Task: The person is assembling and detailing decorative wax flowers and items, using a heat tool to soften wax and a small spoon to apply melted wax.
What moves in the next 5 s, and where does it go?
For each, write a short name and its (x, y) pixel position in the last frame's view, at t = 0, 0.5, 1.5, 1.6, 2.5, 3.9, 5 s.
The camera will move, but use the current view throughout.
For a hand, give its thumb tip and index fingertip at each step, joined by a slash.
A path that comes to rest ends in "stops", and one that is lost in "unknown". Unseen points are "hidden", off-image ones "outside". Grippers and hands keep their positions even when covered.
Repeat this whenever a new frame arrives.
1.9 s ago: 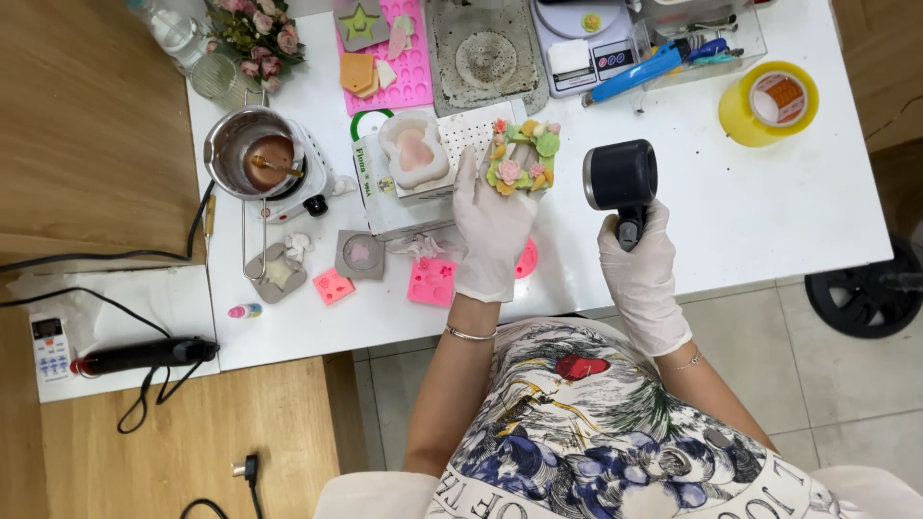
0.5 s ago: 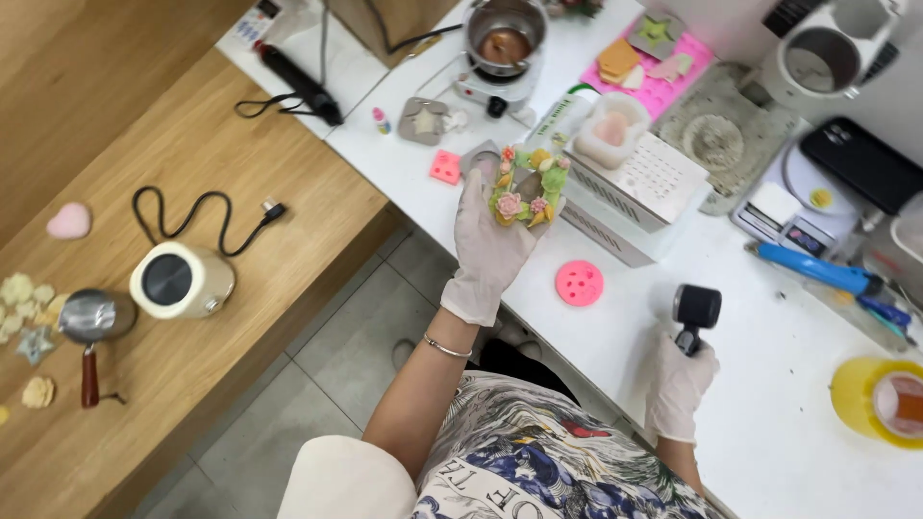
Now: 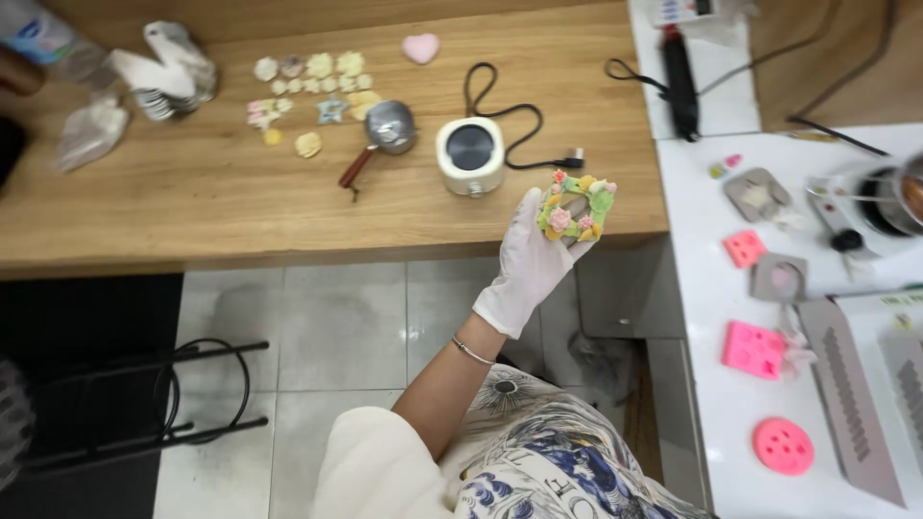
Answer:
floral square wax wreath: (577, 208) (394, 190) (227, 146) (242, 137) (271, 147) (295, 172) (242, 205)
small steel pan with wooden handle and spoon: (388, 128) (388, 128) outside outside outside outside outside
cream electric wax warmer with cord: (470, 154) (470, 154) (470, 154) (470, 154) (470, 154) (470, 154) (282, 56)
left hand: (531, 186)/(581, 177) (336, 183)/(357, 170) (153, 117)/(179, 104) (168, 112)/(198, 100) (218, 123)/(241, 122) (242, 148)/(260, 168) (348, 134)/(270, 91)
right hand: (742, 455)/(749, 455) (672, 410)/(674, 400) (281, 116)/(281, 128) (294, 127)/(298, 134) (342, 145)/(340, 151) (345, 125)/(340, 127) (411, 87)/(405, 88)

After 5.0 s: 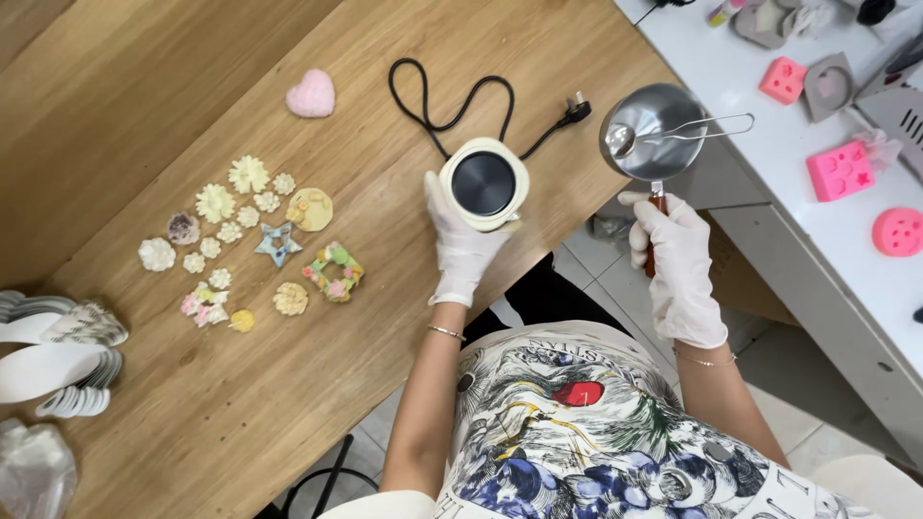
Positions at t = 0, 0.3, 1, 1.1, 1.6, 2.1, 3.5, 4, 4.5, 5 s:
black handheld blower: hidden outside outside outside outside outside outside outside (847, 459) outside
small steel pan with wooden handle and spoon: (653, 134) (768, 140) (813, 119) (812, 113) (813, 85) (847, 13) (768, 13) outside stops
cream electric wax warmer with cord: (483, 185) (530, 166) outside outside outside (786, 218) (786, 218) (786, 218) (786, 218) hidden
left hand: (519, 223)/(425, 176) (539, 214)/(469, 146) (638, 17)/outside (642, 11)/outside (604, 18)/outside (658, 89)/outside (762, 279)/(760, 240) (867, 499)/outside outside outside
right hand: (641, 206)/(628, 201) (731, 214)/(716, 209) (764, 204)/(747, 199) (763, 198)/(747, 194) (764, 172)/(748, 165) (794, 96)/(775, 95) (734, 119)/(737, 122) outside (898, 498)/(885, 504) outside

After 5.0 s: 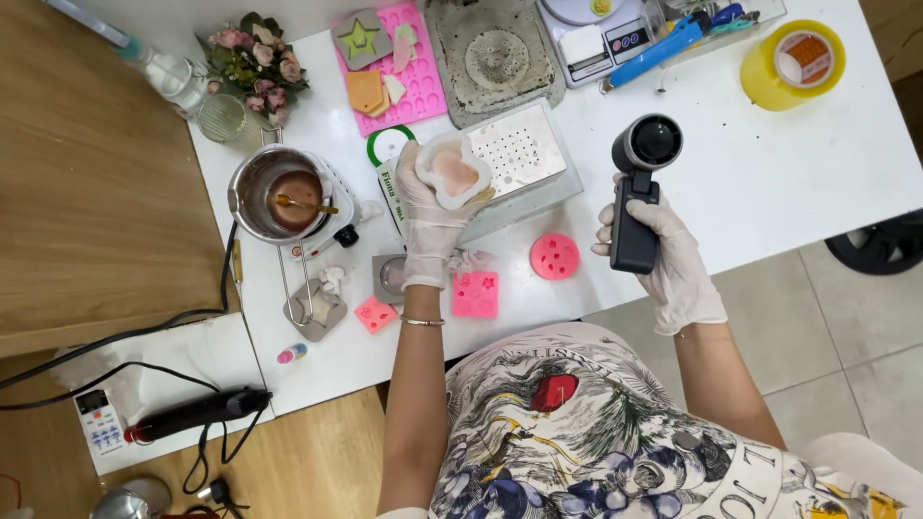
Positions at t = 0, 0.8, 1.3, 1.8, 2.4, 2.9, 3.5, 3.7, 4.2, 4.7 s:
black handheld blower: (642, 180) (550, 130) (530, 129) (516, 140) (521, 139) (511, 144) (515, 144) (512, 143) (507, 144) (507, 151)
white silicone mold with pink wax: (451, 170) (439, 177) stops
right hand: (633, 205)/(620, 182) (534, 184)/(536, 143) (523, 171)/(528, 124) (497, 187)/(522, 154) (498, 192)/(527, 161) (490, 191)/(519, 161) stops

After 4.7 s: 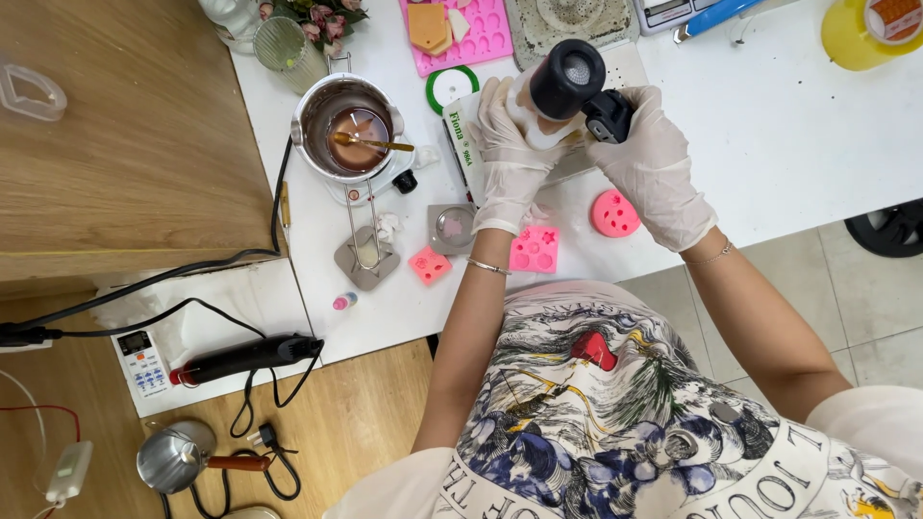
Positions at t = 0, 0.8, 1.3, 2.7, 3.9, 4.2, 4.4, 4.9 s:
black handheld blower: (578, 89) (576, 74) (574, 82) (591, 101) (582, 50) (581, 71) (576, 77) (572, 80)
right hand: (587, 131)/(625, 96) (583, 118)/(622, 83) (584, 121)/(622, 88) (597, 145)/(637, 111) (598, 97)/(635, 63) (589, 116)/(629, 75) (590, 122)/(626, 79) (583, 124)/(616, 88)

